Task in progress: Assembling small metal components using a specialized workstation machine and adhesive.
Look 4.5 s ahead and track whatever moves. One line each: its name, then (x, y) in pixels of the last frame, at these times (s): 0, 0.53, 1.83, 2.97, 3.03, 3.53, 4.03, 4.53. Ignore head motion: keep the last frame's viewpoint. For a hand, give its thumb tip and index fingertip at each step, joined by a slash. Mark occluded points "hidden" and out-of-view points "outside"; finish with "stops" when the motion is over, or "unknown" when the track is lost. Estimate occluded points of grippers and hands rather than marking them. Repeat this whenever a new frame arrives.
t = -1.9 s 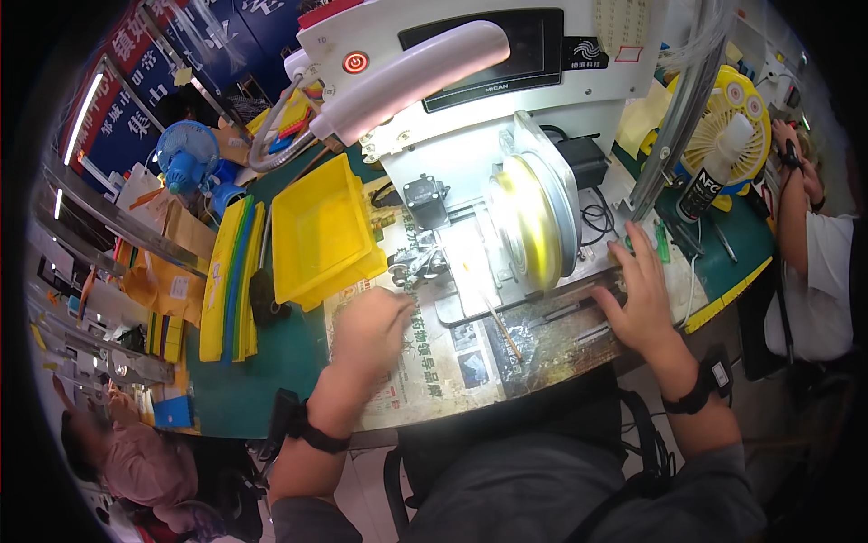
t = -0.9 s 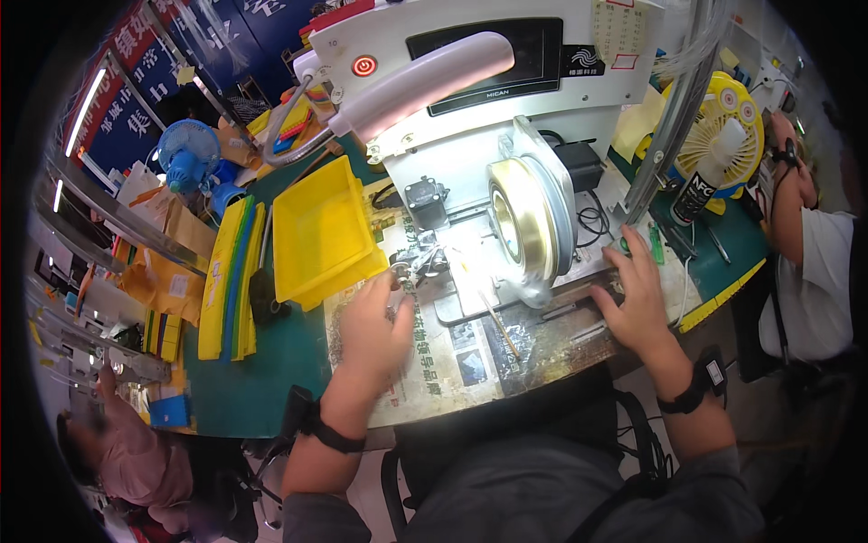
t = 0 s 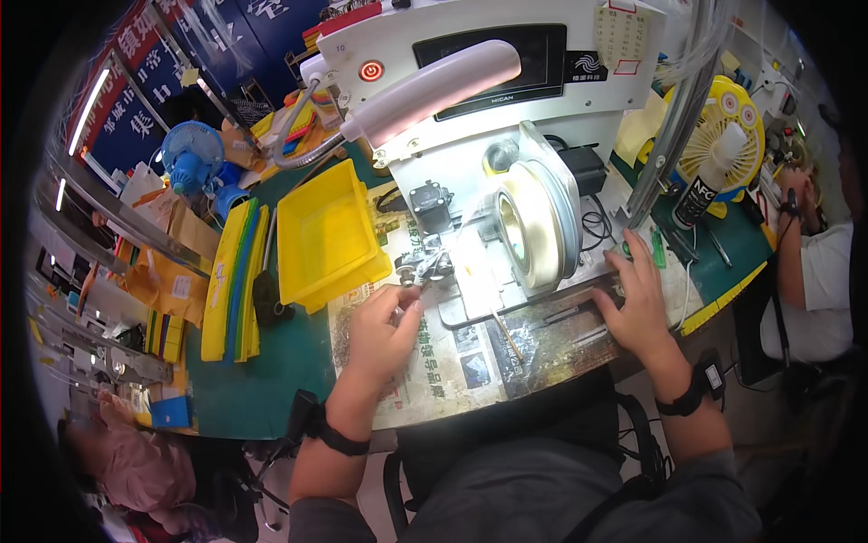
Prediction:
slim dark utility knife: (567, 314) (567, 314) (569, 311) (460, 279) (460, 275) (457, 257) (453, 249) (533, 327)
left hand: (416, 308)/(416, 297) (417, 308)/(417, 299) (370, 285)/(379, 271) (424, 310)/(430, 309) (428, 311)/(432, 310) (431, 314)/(435, 315) (448, 350)/(447, 347) (295, 222)/(290, 211)

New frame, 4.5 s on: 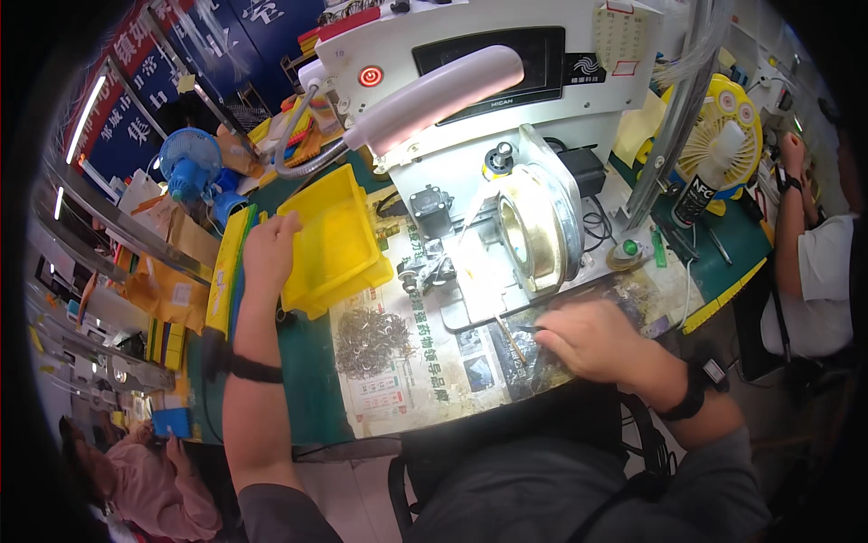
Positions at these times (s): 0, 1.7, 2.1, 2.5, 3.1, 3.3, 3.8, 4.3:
white squeeze glue bottle with needle tip: (727, 144) (727, 144) (727, 144) (727, 144) (742, 138) (776, 174) (586, 267) (601, 263)
slim dark utility knife: (538, 329) (615, 318) stops
small metal component on thin clear line: hidden (478, 309) (486, 309) (483, 314) (478, 308) (497, 312) stops
left hand: (298, 226)/(293, 215) (467, 312)/(463, 307) (477, 315)/(475, 310) (474, 317)/(473, 309) (472, 315)/(469, 309) (479, 314)/(477, 308) (490, 315)/(484, 304) (488, 316)/(483, 306)
right hand: (543, 338)/(549, 334) (492, 303)/(486, 312) (505, 317)/(499, 297) (524, 325)/(521, 304) (728, 137)/(732, 149) (783, 171)/(773, 157) (571, 298)/(590, 253) (597, 282)/(611, 239)

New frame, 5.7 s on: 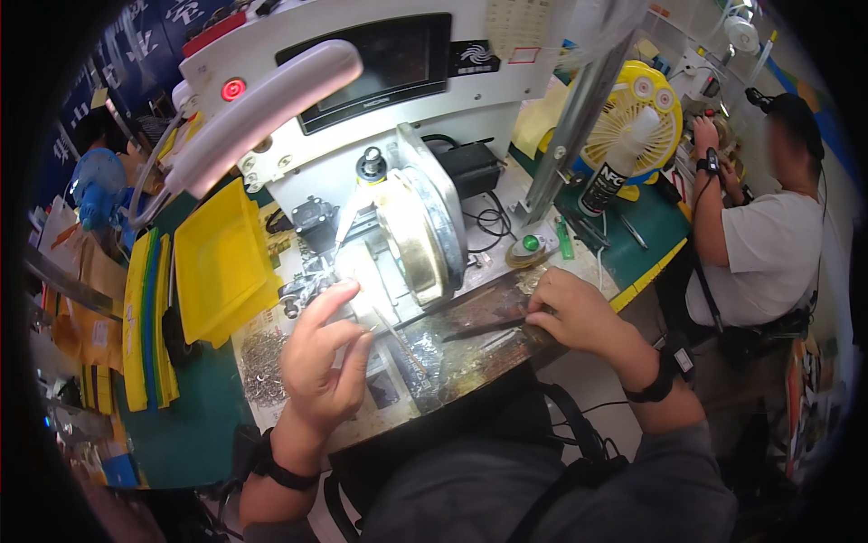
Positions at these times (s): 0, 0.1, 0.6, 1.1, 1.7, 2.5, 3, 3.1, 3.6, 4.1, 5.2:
slim dark utility knife: (488, 327) (498, 327) (492, 287) (459, 297) (460, 295) (503, 306) stops
small metal component on thin clear line: (373, 333) (374, 334) (384, 332) (385, 333) (393, 343) hidden hidden hidden hidden hidden hidden
left hand: (368, 335)/(359, 329) (369, 337)/(360, 330) (380, 336)/(372, 329) (381, 340)/(374, 328) (386, 349)/(383, 337) (359, 334)/(355, 328) (497, 342)/(496, 310) (495, 338)/(496, 327) (468, 354)/(471, 359) (409, 322)/(445, 334) (361, 338)/(357, 340)
right hand: (533, 323)/(536, 308) (536, 322)/(542, 310) (533, 272)/(524, 273) (453, 308)/(450, 285) (451, 305)/(447, 288) (495, 218)/(490, 199) (512, 328)/(517, 320) (515, 329)/(521, 319) (569, 246)/(556, 221) (487, 382)/(463, 377) (517, 219)/(496, 182)

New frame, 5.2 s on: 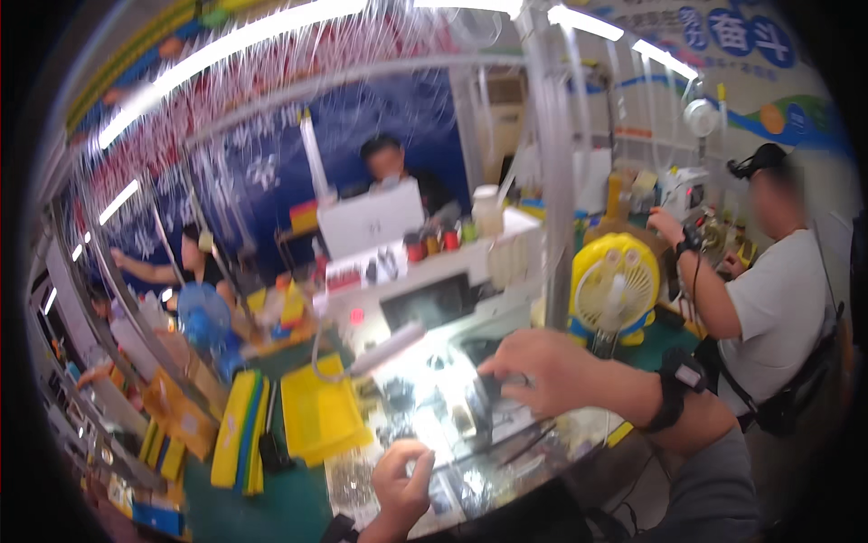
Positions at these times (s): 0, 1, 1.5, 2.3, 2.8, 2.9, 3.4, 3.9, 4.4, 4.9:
left hand: (426, 456)/(423, 456) (418, 453)/(417, 454) (413, 451)/(413, 453) (428, 466)/(426, 467) (454, 476)/(451, 474) (457, 476)/(453, 472) (456, 474)/(452, 471) (455, 473)/(452, 469) (459, 476)/(460, 472) (445, 469)/(445, 466)
right hand: (506, 382)/(491, 366) (550, 115)/(545, 120) (556, 121)/(558, 120) (481, 376)/(484, 367) (478, 467)/(480, 460) (479, 468)/(480, 463) (480, 462)/(480, 457) (478, 470)/(479, 465) (474, 481)/(478, 478) (469, 471)/(459, 471)

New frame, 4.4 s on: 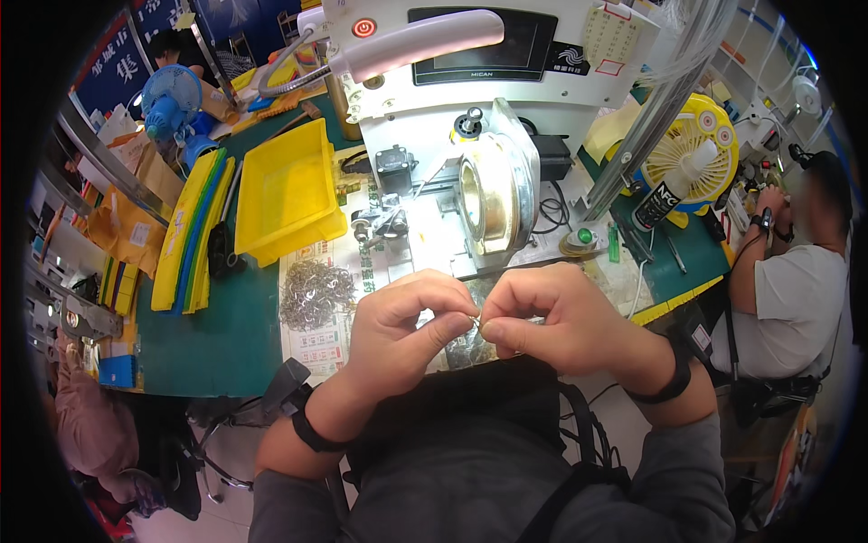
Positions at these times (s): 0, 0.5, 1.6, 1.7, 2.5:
left hand: (466, 320)/(468, 313) (447, 302)/(449, 298) (535, 337)/(531, 310) (546, 339)/(545, 314) (581, 350)/(620, 291)
right hand: (490, 336)/(494, 329) (487, 316)/(467, 311) (755, 335)/(748, 337) (732, 324)/(726, 327) (684, 290)/(682, 294)

